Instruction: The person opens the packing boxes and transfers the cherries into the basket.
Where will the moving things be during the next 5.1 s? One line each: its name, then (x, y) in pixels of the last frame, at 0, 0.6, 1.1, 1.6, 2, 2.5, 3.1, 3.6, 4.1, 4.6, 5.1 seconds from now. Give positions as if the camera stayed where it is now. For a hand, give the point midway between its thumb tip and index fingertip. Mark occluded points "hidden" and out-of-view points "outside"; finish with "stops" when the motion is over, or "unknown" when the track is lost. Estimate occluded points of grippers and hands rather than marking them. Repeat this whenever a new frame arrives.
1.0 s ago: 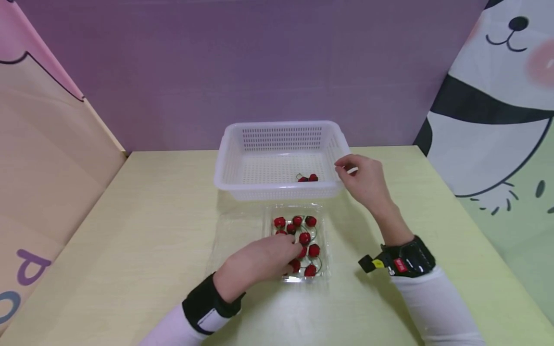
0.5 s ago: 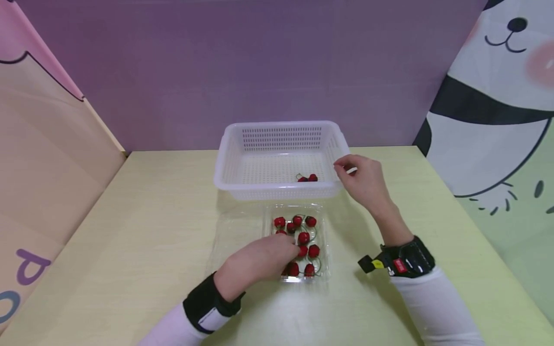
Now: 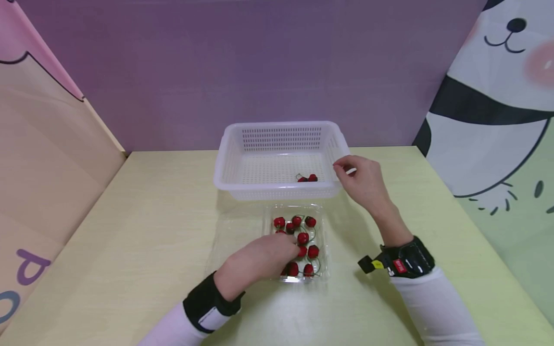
pair of red cherries: (286, 269) (282, 266) (282, 256) (274, 236) (258, 215) (257, 202) (252, 185) (246, 175) (244, 170) (244, 170) (246, 174)
left hand: (283, 266) (290, 253) (294, 242) (283, 225) (266, 206) (260, 192) (250, 176) (242, 167) (242, 162) (242, 163) (246, 167)
right hand: (337, 166) (337, 166) (337, 166) (337, 167) (335, 169) (333, 172) (322, 180) (302, 215) (299, 229) stops

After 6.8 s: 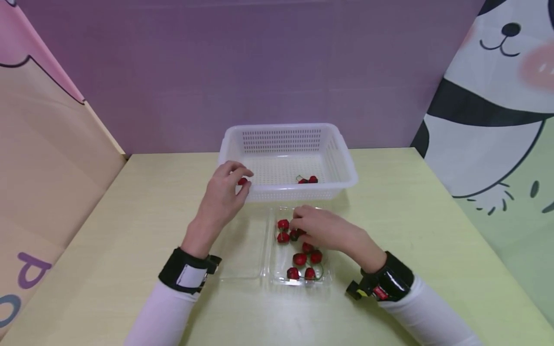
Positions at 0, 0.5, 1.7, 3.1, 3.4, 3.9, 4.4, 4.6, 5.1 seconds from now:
dark and red cherry pair: (300, 241) (299, 242) (297, 234) (313, 207) (316, 199) (322, 188) (328, 181) (329, 178) (332, 171)
left hand: (251, 179) (252, 180) (255, 183) (274, 198) (282, 208) (291, 221) (295, 242) (298, 248) (299, 261)
right hand: (297, 237) (293, 240) (295, 231) (314, 200) (319, 193) (326, 180) (332, 172) (334, 169) (337, 163)

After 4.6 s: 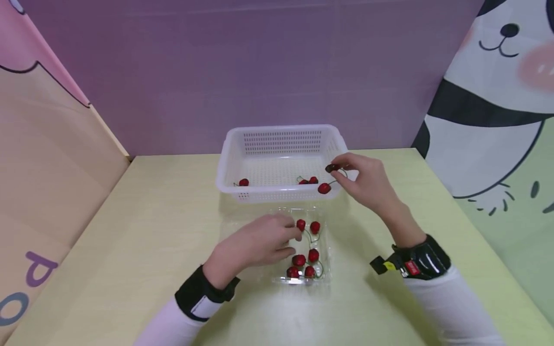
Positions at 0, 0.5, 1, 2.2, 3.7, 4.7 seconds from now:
pair of red cherries: (306, 258) (306, 258) (306, 258) (310, 257) (312, 256) (294, 237)
left hand: (297, 248) (299, 261) (299, 264) (299, 267) (302, 268) (289, 245)
right hand: (333, 170) (337, 163) (336, 162) (333, 168) (336, 170) (322, 195)

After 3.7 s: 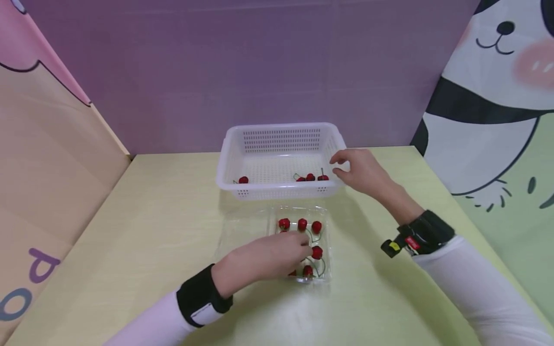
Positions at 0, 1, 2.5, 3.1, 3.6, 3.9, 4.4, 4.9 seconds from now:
pair of red cherries: (311, 252) (293, 233) (269, 192) (256, 178) (252, 174) (250, 171) (247, 171) (245, 177)
left hand: (301, 264) (288, 241) (269, 198) (255, 184) (251, 180) (249, 177) stops
right hand: (334, 168) (320, 192) (305, 248) (301, 260) (304, 262) (306, 264) stops

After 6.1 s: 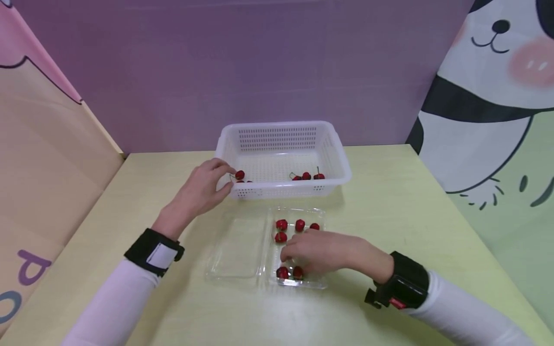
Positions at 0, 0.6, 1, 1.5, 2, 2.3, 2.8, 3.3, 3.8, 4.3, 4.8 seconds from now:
bunch of red cherries: (290, 273) (289, 274) (291, 275) (292, 276) (289, 275) (288, 272) (286, 263) (290, 238) (303, 214) (310, 199) (315, 189)
left hand: (235, 179) (236, 180) (238, 179) (242, 181) (241, 183) (242, 184) (242, 185) (244, 189) (248, 191) (252, 197) (257, 201)
right hand: (294, 271) (288, 273) (286, 276) (286, 279) (284, 277) (283, 274) (282, 258) (288, 230) (303, 206) (312, 192) (318, 182)

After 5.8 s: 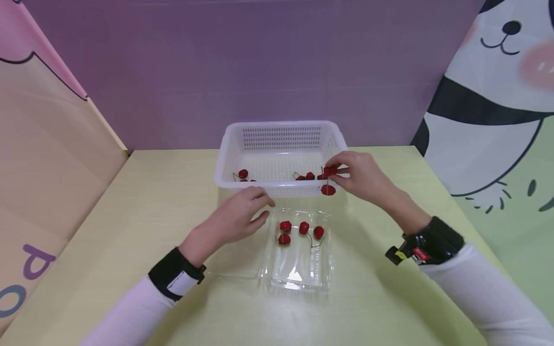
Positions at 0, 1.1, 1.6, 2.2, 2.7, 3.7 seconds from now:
bunch of red cherries: (329, 182) (327, 171) (329, 167) (321, 173) stops
left hand: (272, 211) (289, 232) (289, 237) stops
right hand: (329, 173) (330, 165) (333, 162) (335, 163) (332, 163) (332, 168)

